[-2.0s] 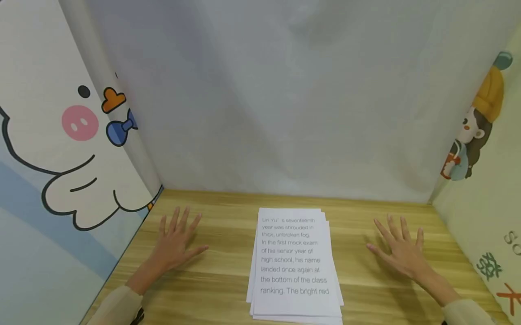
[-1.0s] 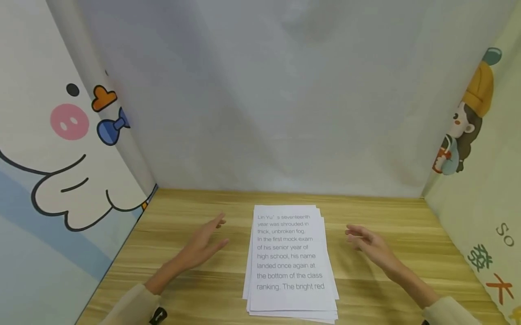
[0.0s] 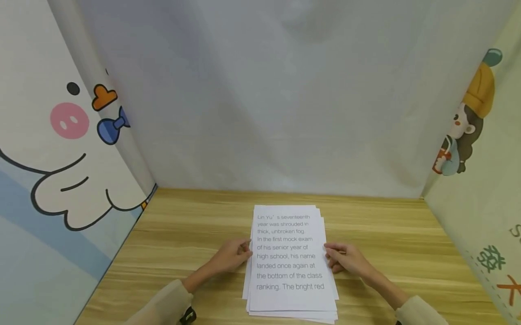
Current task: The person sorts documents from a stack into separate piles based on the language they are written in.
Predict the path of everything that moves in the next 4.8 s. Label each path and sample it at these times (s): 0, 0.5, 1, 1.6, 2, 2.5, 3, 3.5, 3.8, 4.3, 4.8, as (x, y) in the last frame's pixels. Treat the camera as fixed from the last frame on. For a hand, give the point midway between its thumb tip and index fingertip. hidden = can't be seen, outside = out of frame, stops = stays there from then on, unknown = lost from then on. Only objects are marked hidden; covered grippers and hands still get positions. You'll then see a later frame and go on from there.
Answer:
white sheet with English text: (289, 254) (289, 254) (289, 255) (285, 257) (279, 256) (262, 247) (233, 236) (208, 235) (203, 240) stops
left hand: (250, 242) (251, 251) (251, 243) (251, 242) (244, 238) (227, 230) (200, 221) (178, 219) (174, 225) (173, 227) (165, 225)
right hand: (319, 244) (317, 246) (317, 245) (313, 247) (307, 249) (291, 243) (265, 231) (241, 229) (234, 233) (234, 236) (243, 236)

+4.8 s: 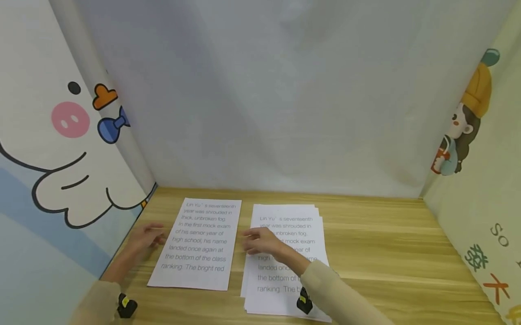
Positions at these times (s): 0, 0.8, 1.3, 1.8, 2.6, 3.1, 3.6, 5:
white sheet with English text: (289, 255) (289, 255) (289, 255) (289, 255) (290, 256) (290, 256) (288, 256) (272, 247)
left hand: (165, 224) (203, 231) (233, 240) (246, 247) (251, 248) (253, 244) (251, 245) (234, 241)
right hand: (242, 235) (292, 243) (322, 242) (319, 246) (320, 246) (318, 247) (316, 249) (302, 242)

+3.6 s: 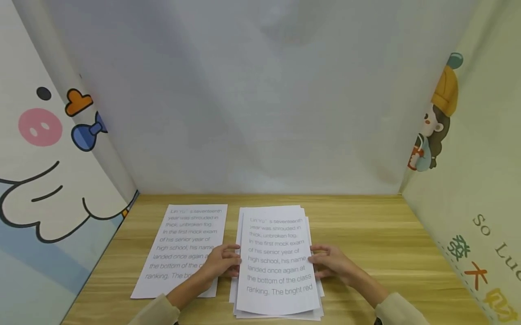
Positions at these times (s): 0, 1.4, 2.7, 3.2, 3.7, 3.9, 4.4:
white sheet with English text: (276, 257) (260, 249) (202, 242) (183, 247) stops
left hand: (239, 249) (222, 246) (167, 236) (151, 241) (152, 242) (151, 242) (147, 240)
right hand: (303, 249) (289, 243) (235, 236) (217, 238) (219, 239) (219, 240) (232, 237)

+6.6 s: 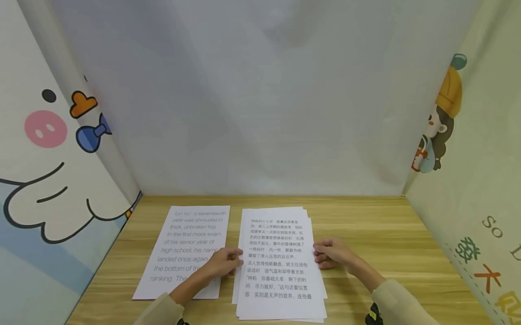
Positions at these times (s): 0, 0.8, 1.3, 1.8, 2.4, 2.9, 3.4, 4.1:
white sheet with Chinese text: (278, 259) (279, 259) (280, 258) (278, 260) (276, 260) (278, 260) (291, 254) (316, 248)
left hand: (241, 252) (242, 250) (242, 253) (241, 252) (239, 254) (241, 253) (253, 249) (278, 243)
right hand: (307, 243) (307, 248) (309, 246) (308, 246) (303, 245) (305, 250) (317, 246) (339, 240)

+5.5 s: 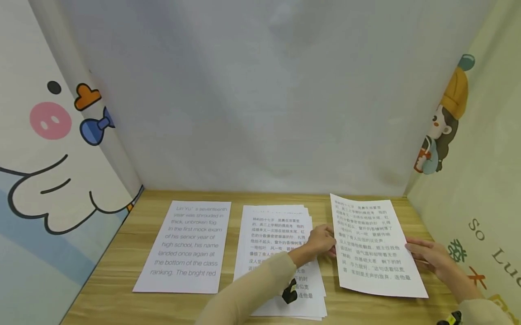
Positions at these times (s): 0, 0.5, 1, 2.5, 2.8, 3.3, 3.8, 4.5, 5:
left hand: (328, 235) (328, 242) (329, 242) (236, 242) (234, 246) (240, 250) (241, 248) stops

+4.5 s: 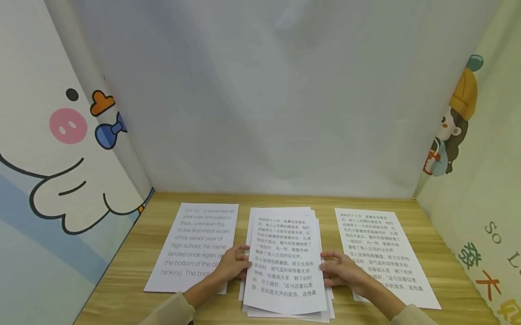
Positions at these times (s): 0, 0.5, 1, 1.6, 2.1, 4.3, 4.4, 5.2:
white sheet with Chinese text: (286, 257) (286, 256) (295, 249) (308, 244) (325, 241) (385, 253) (384, 253) (380, 253)
left hand: (248, 250) (251, 249) (258, 243) (269, 240) (286, 239) (341, 245) (340, 245) (332, 246)
right hand: (314, 254) (314, 252) (321, 249) (335, 245) (353, 246) (405, 251) (407, 250) (409, 247)

